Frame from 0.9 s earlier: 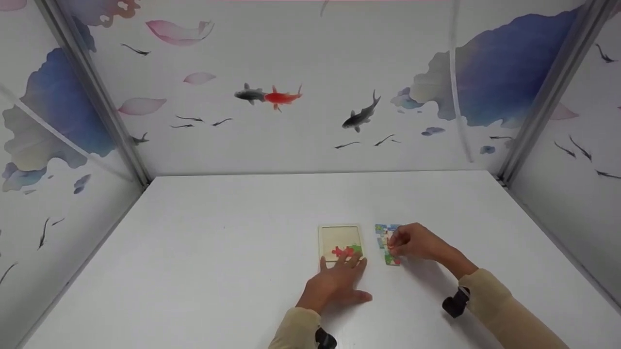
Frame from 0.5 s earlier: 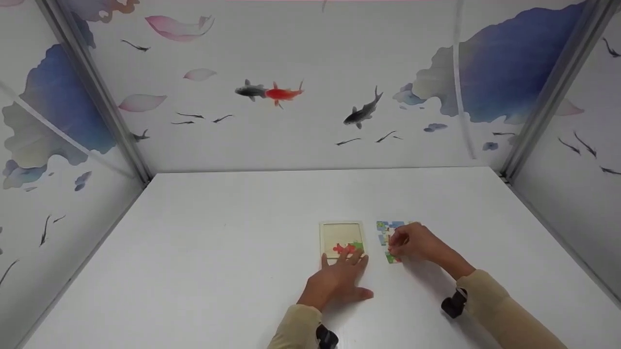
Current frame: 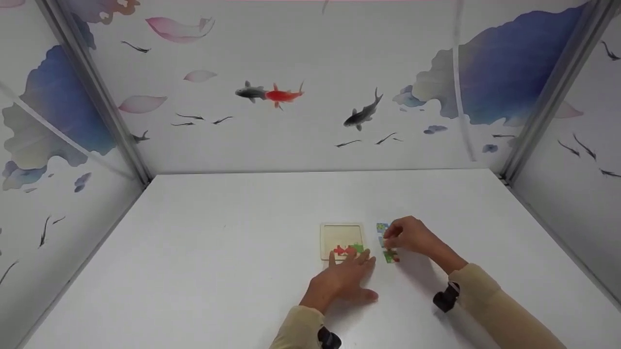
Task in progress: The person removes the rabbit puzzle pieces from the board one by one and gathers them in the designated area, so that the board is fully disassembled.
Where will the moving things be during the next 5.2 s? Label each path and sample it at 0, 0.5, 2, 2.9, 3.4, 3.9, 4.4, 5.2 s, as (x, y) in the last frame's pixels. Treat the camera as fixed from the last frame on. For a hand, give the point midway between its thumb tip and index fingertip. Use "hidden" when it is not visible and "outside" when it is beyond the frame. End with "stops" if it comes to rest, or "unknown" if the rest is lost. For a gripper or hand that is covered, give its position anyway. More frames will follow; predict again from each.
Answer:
red puzzle piece: (343, 251) (343, 251) (347, 242) (408, 257) stops
right hand: (388, 243) (364, 236) (357, 237) (416, 253) (413, 251) (383, 238) (357, 247) (362, 237)

